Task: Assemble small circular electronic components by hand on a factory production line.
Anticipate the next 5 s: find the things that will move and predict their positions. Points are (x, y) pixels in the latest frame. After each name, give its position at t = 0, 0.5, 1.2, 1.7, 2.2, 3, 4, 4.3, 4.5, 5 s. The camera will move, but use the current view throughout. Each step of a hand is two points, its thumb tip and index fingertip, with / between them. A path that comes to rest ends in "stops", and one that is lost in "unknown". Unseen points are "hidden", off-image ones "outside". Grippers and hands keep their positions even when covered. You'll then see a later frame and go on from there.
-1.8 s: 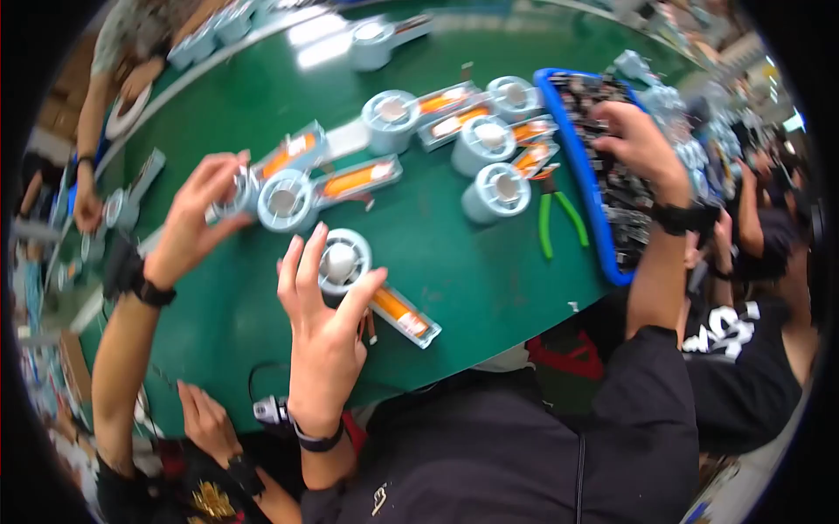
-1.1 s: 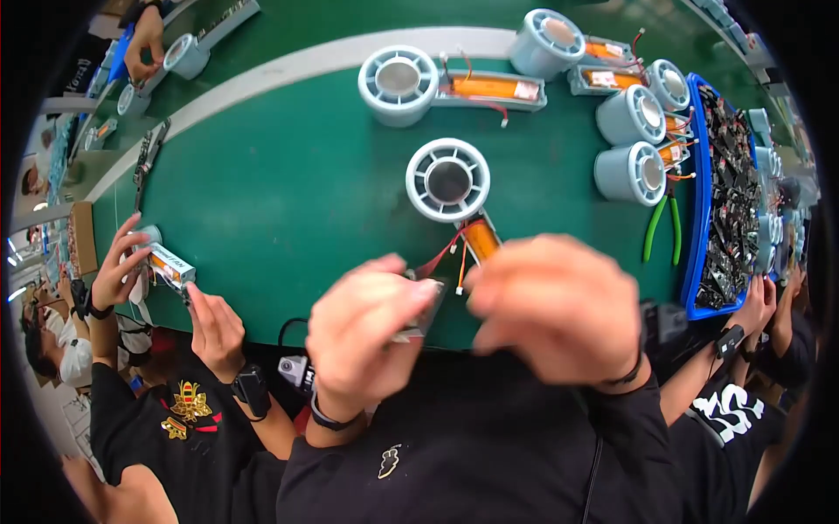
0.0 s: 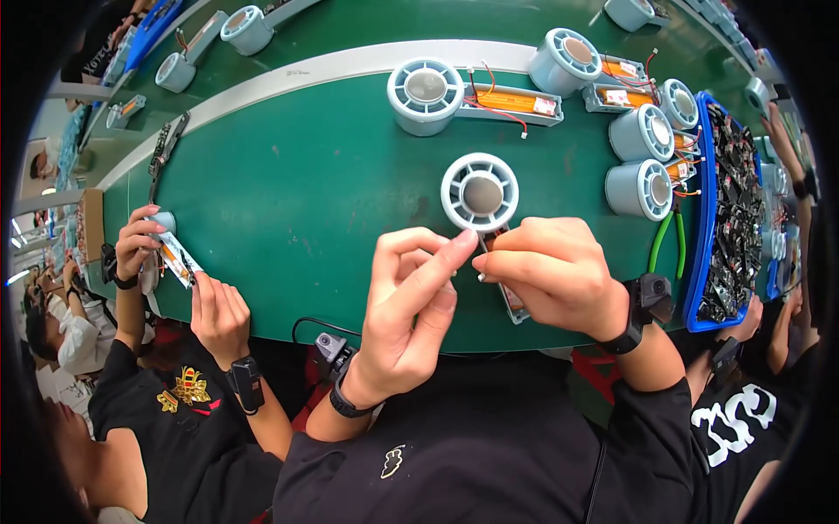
small black circuit board: (442, 287) (465, 285) hidden hidden (481, 256) (490, 270) (491, 276) (491, 278) (497, 278) (512, 279)
left hand: (453, 290)/(469, 242) (476, 296)/(483, 254) (473, 293)/(488, 265) (491, 276)/(502, 247) (500, 262)/(521, 234) (490, 291)/(522, 255) (491, 274)/(503, 236) (488, 280)/(509, 256) (495, 284)/(514, 270) (495, 292)/(527, 260)
right hand: (492, 274)/(481, 263) (494, 271)/(491, 264) (487, 272)/(508, 266) (514, 279)/(527, 276) (602, 265)/(603, 247) (549, 312)/(563, 309) (536, 281)/(543, 269) (529, 291)/(536, 276) (520, 302)/(528, 286) (550, 289)/(552, 269)

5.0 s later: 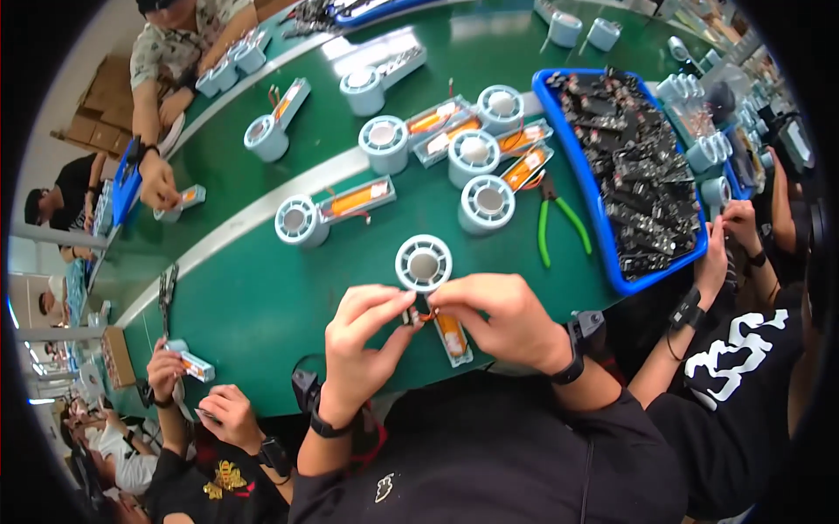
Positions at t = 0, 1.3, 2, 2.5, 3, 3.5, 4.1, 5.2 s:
small black circuit board: (413, 312) (410, 317) (402, 343) (403, 341) (399, 345) (405, 330) (407, 333) (469, 319)
left hand: (409, 325)/(412, 295) (417, 330)/(411, 302) (397, 323)/(394, 296) (402, 326)/(399, 303) (395, 325)/(392, 303) (403, 328)/(399, 301) (414, 331)/(409, 306) (441, 336)/(449, 296)
right hand: (449, 310)/(434, 294) (430, 314)/(426, 299) (428, 321)/(433, 310) (430, 320)/(432, 312) (431, 318)/(434, 312) (427, 319)/(440, 315) (422, 319)/(441, 313) (471, 339)/(464, 320)

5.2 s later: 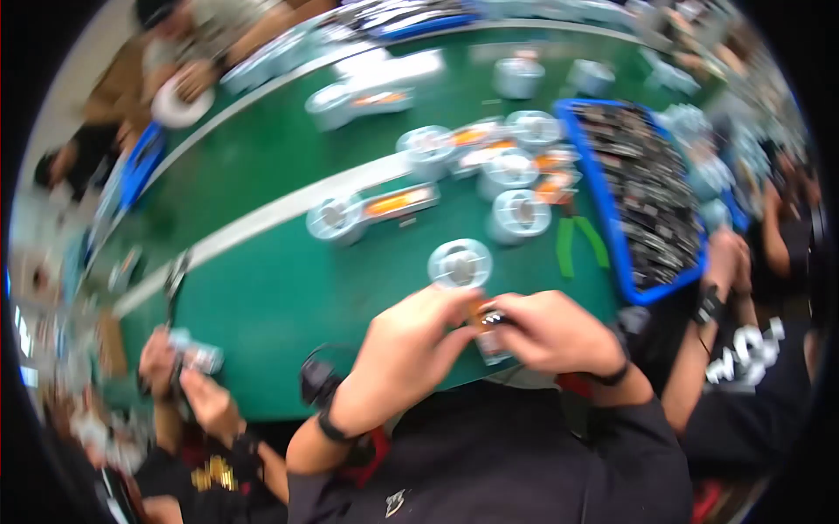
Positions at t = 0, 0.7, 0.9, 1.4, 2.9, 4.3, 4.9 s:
light blue handheld fan with orange battery: (471, 291) (470, 305) (483, 291) (480, 298) (482, 287) (414, 91) (414, 91)
light blue handheld fan with orange battery: (364, 212) (364, 212) (364, 212) (364, 212) (364, 212) (354, 215) (448, 294)
small black circuit board: (493, 320) (473, 297) (504, 287) (514, 290) (478, 293) hidden hidden
left hand: (466, 336)/(476, 297) (472, 308)/(470, 301) (478, 300)/(479, 294) (490, 309)/(488, 300) (458, 303)/(457, 296) (347, 225)/(339, 205) (418, 295)/(459, 280)
right hand: (495, 338)/(487, 321) (500, 313)/(509, 299) (505, 301)/(503, 285) (509, 303)/(499, 286) (473, 307)/(478, 285) (520, 305)/(507, 298) (642, 211)/(632, 184)

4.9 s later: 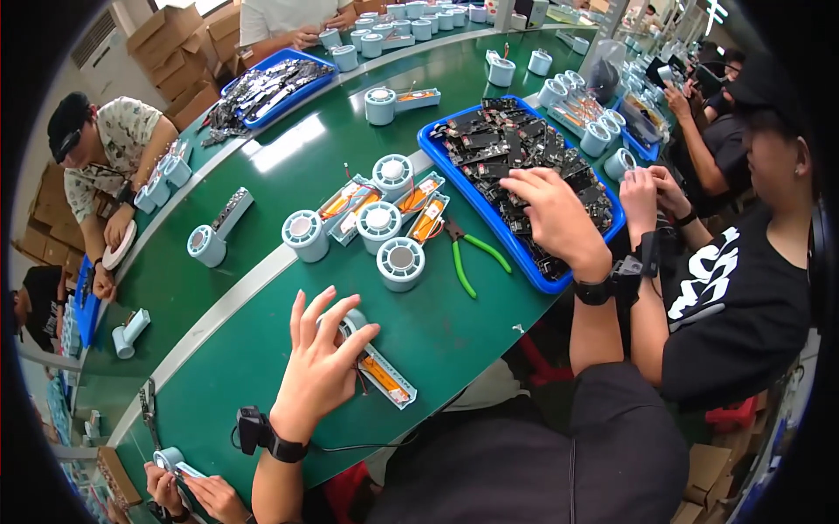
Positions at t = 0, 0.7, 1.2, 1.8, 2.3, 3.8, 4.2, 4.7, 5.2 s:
small black circuit board: hidden (510, 184) (440, 264) (320, 396) (350, 391) hidden (351, 377) (344, 382) (338, 379)
left hand: (343, 358)/(371, 334) (311, 365)/(324, 336) (307, 350)/(307, 330) (327, 391)/(314, 382) (359, 379)/(347, 365) (353, 382)/(354, 350) (372, 391)/(355, 354) (349, 393)/(345, 374) (365, 391)/(364, 378)
right hand: (532, 198)/(511, 178) (507, 193)/(505, 180) (507, 163)/(510, 154) (404, 356)/(402, 321) (383, 349)/(375, 331) (371, 363)/(359, 357) (370, 359)/(363, 358) (355, 382)/(359, 367) (372, 375)/(373, 365)

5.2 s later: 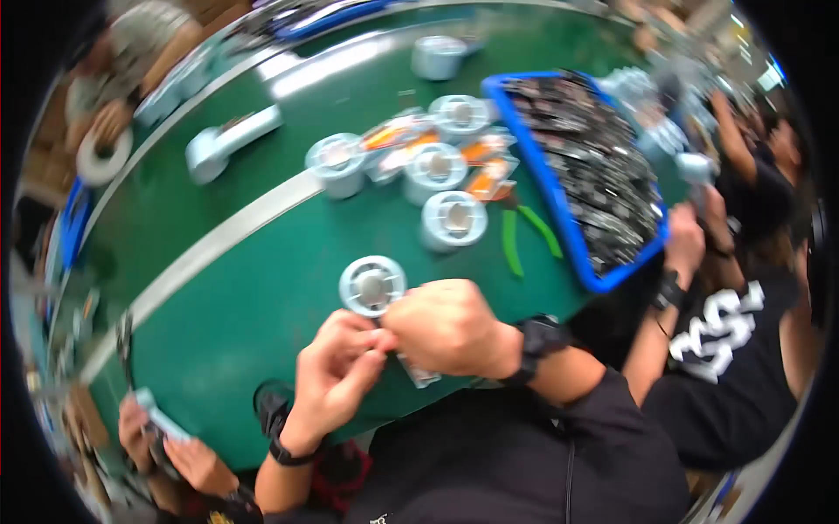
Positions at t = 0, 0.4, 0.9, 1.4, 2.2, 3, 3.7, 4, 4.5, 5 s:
small black circuit board: (347, 340) (341, 337) (336, 342) (351, 346) (356, 348) (328, 350) (345, 370) (351, 366) (357, 372) (336, 377)
left hand: (374, 357)/(375, 343) (359, 348)/(348, 312) (349, 347)/(341, 318) (365, 356)/(353, 328) (371, 353)/(357, 332) (343, 343)/(331, 332) (354, 372)/(355, 355) (362, 371)/(359, 354) (365, 378)/(369, 361) (341, 385)/(335, 371)
right hand: (387, 342)/(391, 332) (392, 377)/(376, 365) (387, 349)/(372, 327) (385, 320)/(363, 314) (378, 333)/(360, 330) (377, 347)/(364, 333) (386, 352)/(375, 344) (378, 354)/(379, 347) (383, 354)/(383, 350) (390, 382)/(377, 376)

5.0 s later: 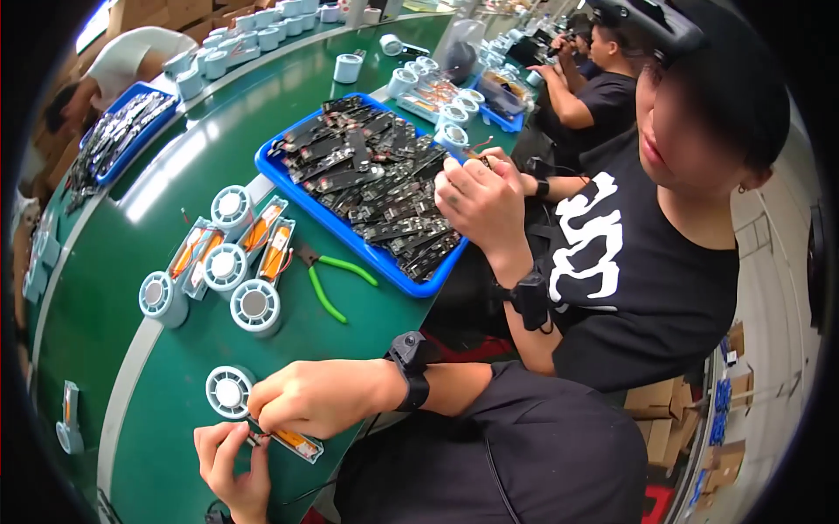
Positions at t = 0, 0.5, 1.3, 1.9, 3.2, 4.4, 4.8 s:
light blue handheld fan with orange battery: (253, 410) (253, 410) (253, 410) (253, 410) (253, 410) (278, 414) (270, 390)
small black circuit board: (250, 435) (257, 434) (243, 445) (235, 424) (210, 412) (323, 380) (333, 349)
left hand: (261, 442)/(244, 429) (262, 441)/(247, 425) (257, 449)/(236, 426) (267, 449)/(248, 429) (253, 433)/(237, 416) (288, 400)/(279, 381) (307, 391)/(297, 387)
right hand: (285, 422)/(271, 420) (286, 427)/(278, 427) (263, 441)/(255, 436) (270, 427)/(252, 427) (275, 438)/(253, 431) (322, 403)/(324, 389) (332, 365)/(326, 346)

